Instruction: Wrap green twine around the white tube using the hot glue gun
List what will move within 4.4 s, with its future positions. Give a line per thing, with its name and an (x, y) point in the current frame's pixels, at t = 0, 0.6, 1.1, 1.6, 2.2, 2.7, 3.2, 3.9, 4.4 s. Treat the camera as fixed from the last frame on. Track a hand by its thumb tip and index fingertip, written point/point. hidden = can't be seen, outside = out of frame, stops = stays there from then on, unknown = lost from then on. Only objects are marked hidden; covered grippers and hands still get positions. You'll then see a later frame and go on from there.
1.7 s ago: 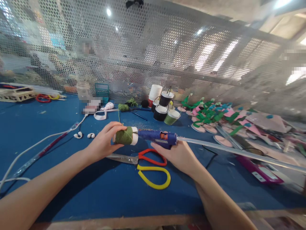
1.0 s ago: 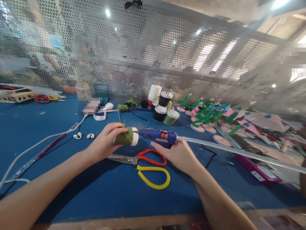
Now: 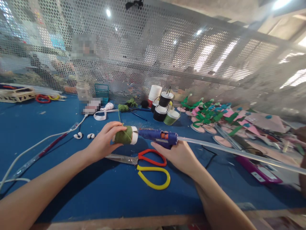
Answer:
blue hot glue gun: (158, 136) (158, 136) (157, 138) (157, 135) (156, 133) (158, 123) hidden hidden (156, 135)
green twine strand: (120, 118) (120, 118) (120, 118) (120, 118) (120, 118) (120, 118) (120, 118) (119, 120) (138, 123)
left hand: (120, 140)/(126, 129) (121, 141)/(127, 130) (120, 139)/(124, 128) (121, 140)/(127, 131) (121, 140)/(130, 134) (119, 138)/(125, 130) (121, 142)/(130, 134) (122, 143)/(132, 137) (126, 145)/(126, 128)
right hand: (153, 142)/(152, 143) (153, 142)/(152, 143) (152, 145)/(151, 148) (152, 142)/(152, 144) (150, 139)/(153, 143) (155, 126)/(157, 132) (138, 118)/(137, 129) (119, 124)/(122, 130) (139, 114)/(140, 115)

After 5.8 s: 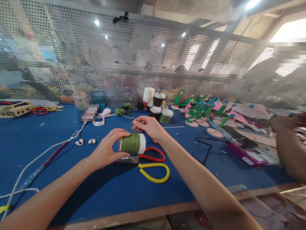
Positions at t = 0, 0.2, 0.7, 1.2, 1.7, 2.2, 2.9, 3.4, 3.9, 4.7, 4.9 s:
white tube wrapped in green twine: (132, 143) (132, 143) (132, 143) (132, 143) (132, 144) (131, 142) (128, 139) (130, 145) (128, 141) (125, 138) (124, 137)
blue hot glue gun: (150, 132) (150, 132) (150, 132) (150, 132) (150, 132) (150, 132) (150, 132) (150, 132) (150, 132) (154, 121) (154, 125)
green twine strand: (135, 125) (134, 125) (131, 127) (129, 127) (129, 128) (129, 127) (116, 122) stops
left hand: (130, 152)/(130, 136) (130, 152)/(130, 136) (130, 152)/(130, 135) (130, 153)/(129, 134) (130, 154)/(128, 135) (130, 152)/(128, 134) (129, 149)/(126, 130) (129, 154)/(132, 132) (127, 149)/(130, 132) (124, 145)/(126, 129) (124, 144)/(125, 129)
right hand: (132, 123)/(133, 124) (132, 124)/(133, 125) (129, 128)/(131, 128) (129, 130)/(131, 130) (127, 132)/(131, 132) (130, 127)/(132, 126) (135, 137)/(138, 143) (137, 133)/(137, 143) (158, 122)/(158, 125) (151, 130)/(151, 132) (150, 135)/(151, 138)

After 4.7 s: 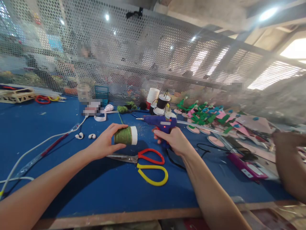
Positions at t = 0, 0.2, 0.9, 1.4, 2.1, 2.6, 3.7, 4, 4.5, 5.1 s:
blue hot glue gun: (160, 122) (161, 126) (155, 135) (156, 135) (155, 133) (155, 135) (155, 132) (155, 133) (154, 130) (154, 134)
left hand: (125, 143)/(128, 127) (125, 142)/(127, 126) (124, 141)/(126, 127) (123, 141)/(128, 128) (122, 141)/(130, 129) (121, 140)/(128, 127) (120, 140)/(129, 130) (120, 140)/(129, 130) (121, 141)/(131, 133) (120, 140)/(128, 128)
right hand: (154, 130)/(154, 133) (153, 136)/(153, 139) (153, 142)/(152, 143) (153, 141)/(155, 145) (153, 140)/(154, 142) (153, 142)/(156, 147) (153, 140)/(153, 141) (153, 140)/(154, 142) (152, 136)/(157, 141) (153, 141)/(155, 145)

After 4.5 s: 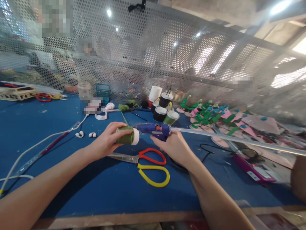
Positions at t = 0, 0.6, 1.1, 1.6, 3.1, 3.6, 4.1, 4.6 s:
white tube wrapped in green twine: (128, 136) (125, 133) (125, 133) (127, 135) (128, 136) (128, 138) (129, 141) (131, 145)
green twine strand: (124, 118) (124, 118) (124, 118) (124, 118) (124, 118) (140, 126) (139, 128) (140, 129)
left hand: (121, 140)/(132, 132) (120, 139)/(128, 127) (120, 139)/(128, 127) (120, 140)/(130, 130) (121, 141)/(132, 132) (126, 145)/(129, 129) (129, 147)/(129, 132) (129, 152)/(132, 135)
right hand: (153, 136)/(159, 141) (154, 141)/(156, 145) (154, 140)/(154, 142) (153, 136)/(157, 142) (134, 119)/(134, 129) (140, 113)/(140, 119) (141, 123)/(141, 119) (139, 123)/(140, 122)

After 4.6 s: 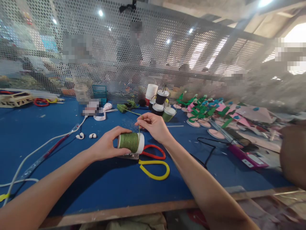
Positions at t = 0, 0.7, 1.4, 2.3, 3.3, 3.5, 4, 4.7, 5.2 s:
white tube wrapped in green twine: (131, 142) (132, 142) (132, 141) (132, 142) (128, 134) (129, 136) (128, 135) (129, 139) (130, 140)
green twine strand: (139, 127) (136, 125) (135, 125) (134, 126) (118, 116) stops
left hand: (129, 150)/(131, 133) (131, 151)/(133, 133) (131, 151)/(133, 133) (131, 150)/(132, 132) (128, 139)/(127, 125) (129, 141)/(128, 126) (129, 141)/(127, 125) (129, 148)/(131, 132) (127, 149)/(133, 134)
right hand: (137, 121)/(138, 120) (134, 125)/(136, 124) (134, 127)/(136, 126) (134, 128)/(135, 128) (136, 136)/(135, 138) (137, 134)/(138, 137) (142, 129)/(145, 140) (136, 134)/(136, 140) (137, 129)/(135, 139)

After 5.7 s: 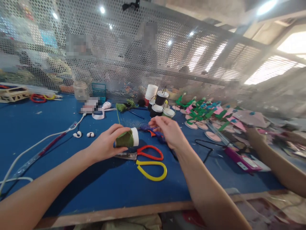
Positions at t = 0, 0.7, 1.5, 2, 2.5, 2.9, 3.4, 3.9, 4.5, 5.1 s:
white tube wrapped in green twine: (127, 138) (127, 137) (122, 131) (123, 133) (123, 132) (125, 133) (126, 135) (126, 134) (123, 132) (123, 132)
left hand: (125, 145)/(130, 131) (125, 144)/(128, 132) (122, 137)/(123, 125) (122, 139)/(125, 127) (121, 138)/(124, 127) (121, 139)/(127, 129) (122, 140)/(129, 131) (122, 140)/(128, 130) (122, 137)/(124, 126) (122, 138)/(124, 126)
right hand: (153, 116)/(151, 121) (156, 132)/(156, 129) (148, 138)/(152, 142) (149, 138)/(150, 141) (149, 138)/(149, 141) (150, 137)/(150, 139) (150, 135)/(150, 138) (150, 135)/(150, 137) (149, 138)/(151, 142) (150, 138)/(152, 142)

